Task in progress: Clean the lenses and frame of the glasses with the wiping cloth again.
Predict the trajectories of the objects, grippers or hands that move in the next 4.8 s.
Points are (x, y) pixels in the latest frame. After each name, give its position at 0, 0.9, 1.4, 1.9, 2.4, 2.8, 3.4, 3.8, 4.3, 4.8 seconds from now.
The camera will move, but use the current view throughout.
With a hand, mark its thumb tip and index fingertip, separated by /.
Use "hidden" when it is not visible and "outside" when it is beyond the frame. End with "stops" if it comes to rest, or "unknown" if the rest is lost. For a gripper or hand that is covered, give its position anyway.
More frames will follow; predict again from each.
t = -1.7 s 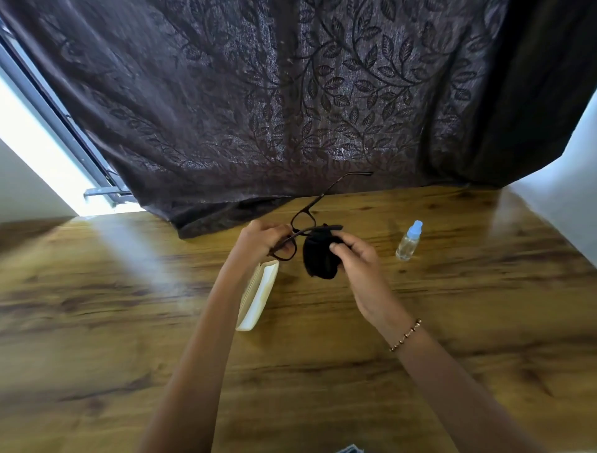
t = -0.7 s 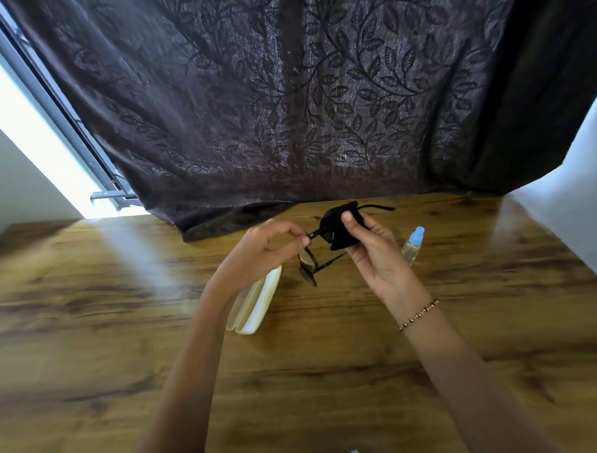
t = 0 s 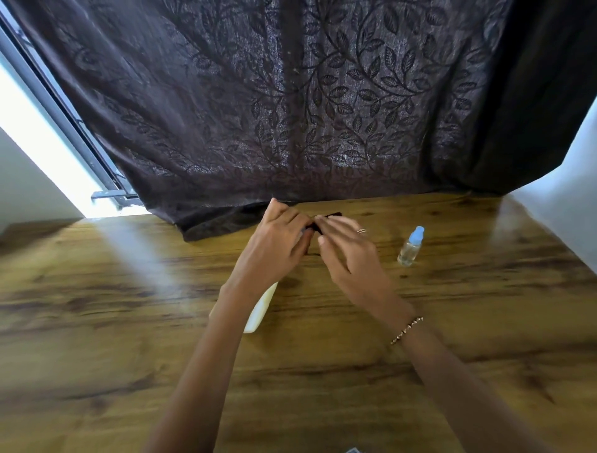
black-framed glasses: (311, 228) (303, 233) (303, 230) (305, 232) (310, 224) (305, 221) (302, 218) (314, 223) (312, 195) (332, 218)
black wiping cloth: (326, 219) (350, 232) (355, 232) (335, 237) (345, 226) (356, 232) (354, 236) (333, 225) (351, 211) (371, 222)
left hand: (311, 228)/(308, 227) (300, 225)/(297, 226) (298, 218)/(296, 219) (303, 219)/(301, 219) (311, 210)/(310, 211) (301, 205)/(302, 206) (292, 204)/(293, 202) (311, 211)/(309, 209) (266, 216)/(281, 210) (277, 216)/(288, 211)
right hand: (318, 238)/(316, 219) (339, 229)/(334, 224) (344, 228)/(340, 220) (325, 226)/(322, 215) (335, 216)/(331, 209) (351, 218)/(345, 213) (354, 221)/(351, 214) (329, 213)/(323, 204) (357, 198)/(359, 184) (371, 208)/(375, 197)

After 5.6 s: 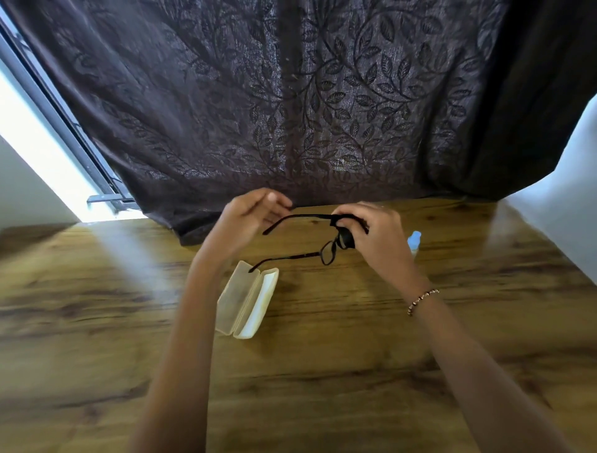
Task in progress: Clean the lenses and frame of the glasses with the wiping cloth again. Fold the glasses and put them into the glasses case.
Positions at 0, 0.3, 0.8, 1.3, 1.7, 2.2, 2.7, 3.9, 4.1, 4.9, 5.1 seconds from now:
black-framed glasses: (326, 238) (313, 246) (304, 253) (295, 262) (294, 269) (295, 259) (292, 240) (261, 250) (279, 227) (304, 227) (311, 222)
black wiping cloth: (346, 232) (337, 237) (330, 242) (320, 249) (319, 249) (314, 246) (336, 237) (272, 254) (315, 223) (357, 295) (357, 295)
left hand: (276, 198)/(288, 206) (313, 234)/(315, 228) (317, 236)/(320, 233) (304, 238)/(308, 241) (315, 250)/(326, 233) (297, 239)/(304, 233) (312, 230)/(320, 215) unknown
right hand: (343, 218)/(334, 212) (332, 222)/(329, 211) (328, 229)/(325, 221) (320, 231)/(313, 227) (323, 231)/(319, 223) (321, 226)/(312, 221) (339, 221)/(334, 210) (280, 233)/(268, 230) (336, 207)/(337, 198) (338, 253)/(333, 272) (333, 231)/(317, 253)

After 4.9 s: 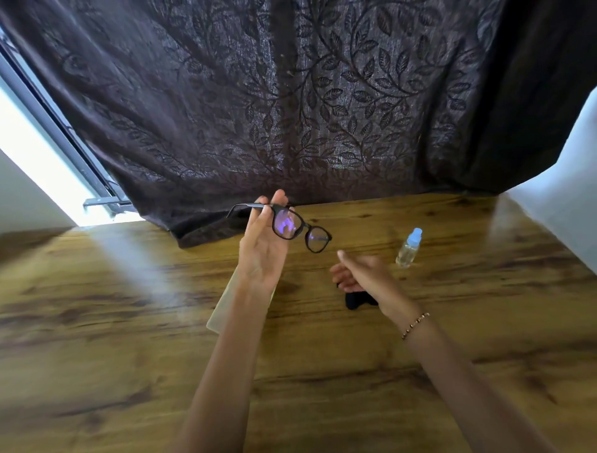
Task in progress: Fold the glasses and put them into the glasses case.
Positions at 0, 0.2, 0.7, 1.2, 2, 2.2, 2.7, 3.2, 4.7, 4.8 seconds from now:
black-framed glasses: (303, 228) (310, 222) (315, 246) (314, 259) (314, 261) (315, 266) (312, 311) (306, 331) stops
translucent cream glasses case: (228, 303) (228, 303) (228, 303) (228, 303) (228, 303) (228, 303) (228, 303) (228, 303) (272, 281) (272, 281)
left hand: (270, 207)/(271, 200) (279, 218)/(279, 209) (278, 237)/(287, 226) (280, 248)/(275, 243) (283, 265)/(289, 258) (284, 270)/(290, 265) (290, 326)/(286, 317) (283, 345)/(279, 343) (239, 271)/(238, 265) (240, 271)/(238, 264)
right hand: (338, 252)/(333, 272) (332, 231)/(317, 253) (343, 239)/(341, 238) (344, 244)/(343, 238) (340, 248)/(343, 234) (340, 256)/(340, 253) (331, 290)/(333, 291) (322, 300)/(326, 304) (316, 276)/(318, 275) (316, 288)/(316, 287)

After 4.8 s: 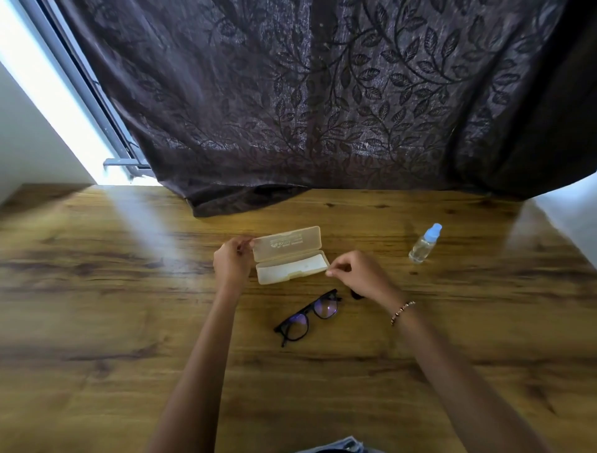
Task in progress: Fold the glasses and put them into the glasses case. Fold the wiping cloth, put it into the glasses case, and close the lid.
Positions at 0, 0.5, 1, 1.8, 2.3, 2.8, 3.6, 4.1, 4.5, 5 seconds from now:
black-framed glasses: (310, 315) (307, 318) (292, 261) (286, 265) (283, 265) (275, 266) (284, 258) (278, 264) stops
black wiping cloth: (357, 293) (357, 293) (357, 293) (357, 293) (357, 293) (357, 293) (357, 293) (357, 293) (357, 293) (370, 283)
left hand: (252, 245)/(251, 239) (254, 245)/(253, 238) (252, 240)/(252, 236) (248, 240)/(246, 235) (247, 239)/(247, 235) (247, 239)/(248, 236) (248, 239)/(244, 233) (248, 243)/(244, 236) (245, 233)/(242, 228) (324, 244)/(327, 235)
right hand: (326, 271)/(326, 271) (332, 292)/(328, 294) (324, 245)/(318, 246) (316, 257)/(314, 257) (295, 253)/(294, 251) (279, 264)/(279, 258) (316, 253)/(314, 248) (342, 256)/(338, 253) (346, 272)/(350, 266) (369, 268)/(370, 267)

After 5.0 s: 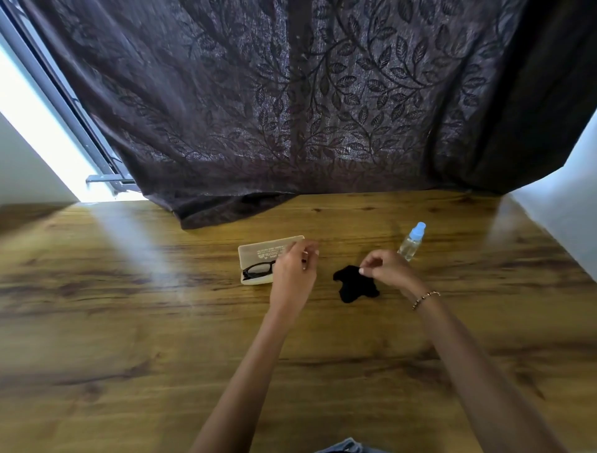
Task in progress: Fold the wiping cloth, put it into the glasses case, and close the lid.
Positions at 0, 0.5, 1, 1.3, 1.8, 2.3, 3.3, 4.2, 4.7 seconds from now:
black wiping cloth: (355, 283) (360, 253) (344, 244) (354, 248) (332, 251) (333, 247) (329, 247) (330, 242) (326, 240)
left hand: (313, 248)/(315, 239) (341, 240)/(339, 245) (325, 233)/(325, 235) (340, 235)/(341, 228) (319, 226)/(322, 219) (320, 220)/(319, 223) (312, 226)/(316, 224) (314, 228)/(318, 222) (311, 228)/(314, 218)
right hand: (359, 270)/(360, 269) (354, 236)/(354, 215) (352, 233)/(350, 212) (341, 236)/(338, 211) (344, 230)/(345, 223) (342, 224)/(339, 219) (336, 226)/(335, 221) (339, 227)/(334, 220) (335, 233)/(333, 220)

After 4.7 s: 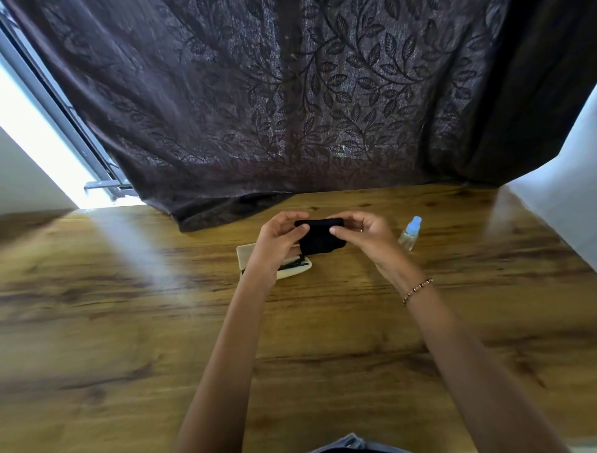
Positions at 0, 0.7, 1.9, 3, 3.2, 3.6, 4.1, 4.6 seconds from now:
black wiping cloth: (320, 236) (319, 240) (304, 239) (272, 269) (272, 270) (276, 270) (276, 270) hidden
translucent cream glasses case: (269, 262) (269, 262) (269, 262) (269, 263) (268, 264) (270, 263) (271, 267) (273, 273)
left hand: (307, 226)/(310, 216) (309, 231)/(311, 220) (295, 240)/(295, 226) (239, 252)/(240, 249) (238, 253)/(239, 251) (238, 256)/(237, 250) (237, 260)/(238, 254) (240, 279)/(243, 266)
right hand: (331, 230)/(328, 217) (326, 227)/(323, 224) (314, 238)/(311, 229) (283, 267)/(281, 262) (281, 265)/(283, 264) (303, 230)/(306, 249) (302, 243)/(298, 250) (307, 261)/(298, 254)

